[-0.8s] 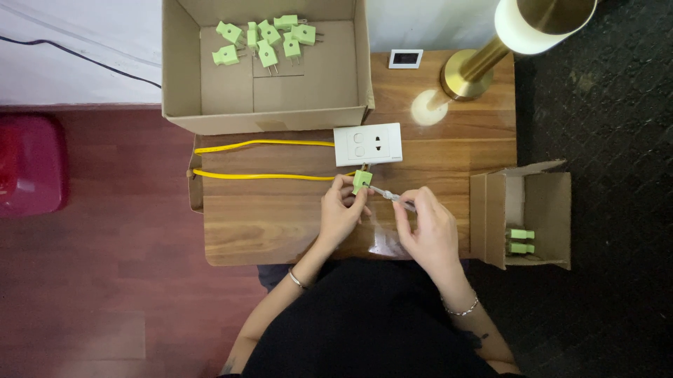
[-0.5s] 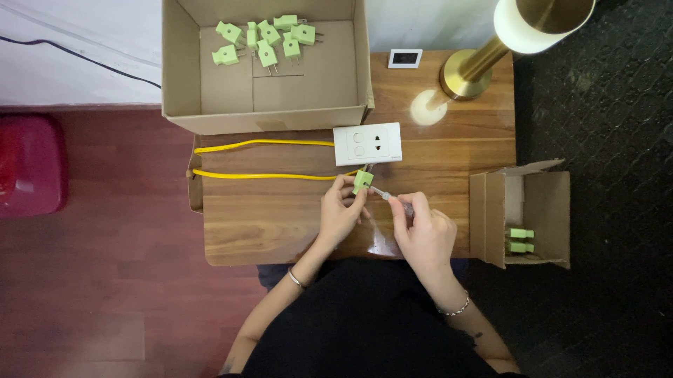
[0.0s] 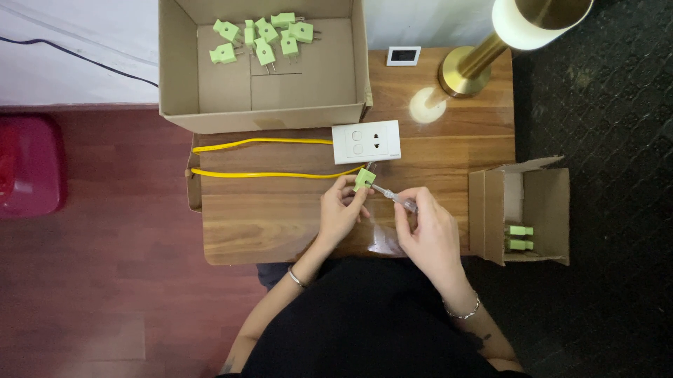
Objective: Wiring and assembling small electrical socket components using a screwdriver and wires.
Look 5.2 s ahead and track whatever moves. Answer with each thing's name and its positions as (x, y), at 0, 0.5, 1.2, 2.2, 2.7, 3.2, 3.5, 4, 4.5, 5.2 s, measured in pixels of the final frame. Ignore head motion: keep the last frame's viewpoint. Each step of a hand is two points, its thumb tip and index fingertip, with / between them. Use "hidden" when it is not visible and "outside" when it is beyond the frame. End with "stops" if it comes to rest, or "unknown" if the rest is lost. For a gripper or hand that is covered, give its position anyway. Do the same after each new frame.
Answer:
light green two-pin plug: (365, 180) (363, 180) (362, 179) (362, 181) (363, 180) (365, 180) (365, 180) (368, 182) (406, 195) hidden
clear-handled tester screwdriver: (393, 196) (391, 199) (396, 197) (388, 199) (402, 196) (430, 177) (422, 173) (412, 175) stops
left hand: (364, 189)/(363, 179) (362, 190)/(363, 181) (362, 188)/(362, 180) (361, 190)/(361, 181) (361, 190)/(361, 180) (362, 189)/(362, 180) (363, 189)/(363, 180) (366, 191)/(366, 183) (409, 206)/(407, 190) (521, 230)/(529, 218)
right hand: (398, 209)/(402, 200) (388, 202)/(400, 203) (399, 208)/(405, 196) (385, 203)/(397, 204) (405, 196)/(408, 195) (433, 182)/(442, 187) (420, 182)/(429, 186) (410, 184)/(419, 187) (425, 180)/(430, 181) (430, 185)/(432, 182)

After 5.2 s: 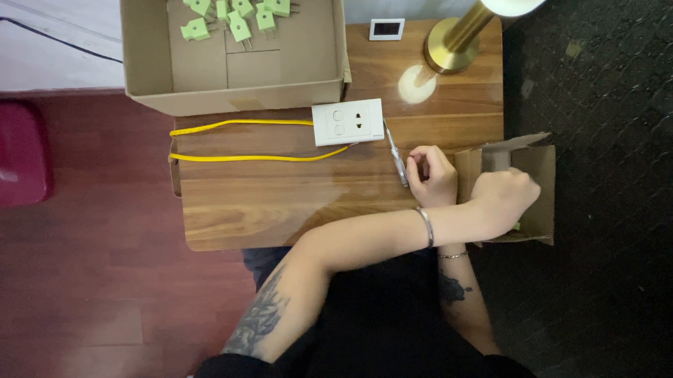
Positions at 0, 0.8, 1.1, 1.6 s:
left hand: (504, 203)/(512, 190) (505, 198)/(511, 207) (551, 187)/(548, 198) outside
right hand: (410, 159)/(411, 156) (415, 151)/(413, 149) (416, 149)/(414, 149) (417, 144)/(413, 144)

